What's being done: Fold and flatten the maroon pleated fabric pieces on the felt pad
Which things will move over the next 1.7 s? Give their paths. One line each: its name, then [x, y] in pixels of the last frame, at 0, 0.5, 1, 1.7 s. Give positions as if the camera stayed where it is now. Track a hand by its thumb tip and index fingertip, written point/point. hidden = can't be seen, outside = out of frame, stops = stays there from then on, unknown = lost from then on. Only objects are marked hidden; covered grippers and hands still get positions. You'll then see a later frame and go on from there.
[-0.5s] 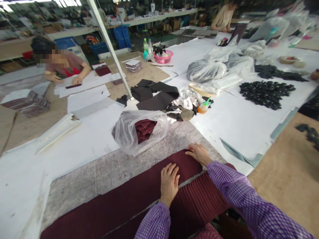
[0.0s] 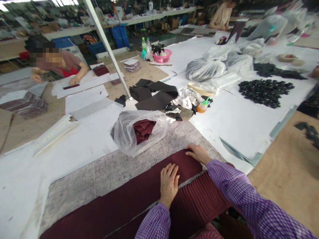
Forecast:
right hand: [186, 151]/[187, 149] [189, 149]/[191, 150] [189, 149]/[192, 150] [175, 158]/[174, 148]

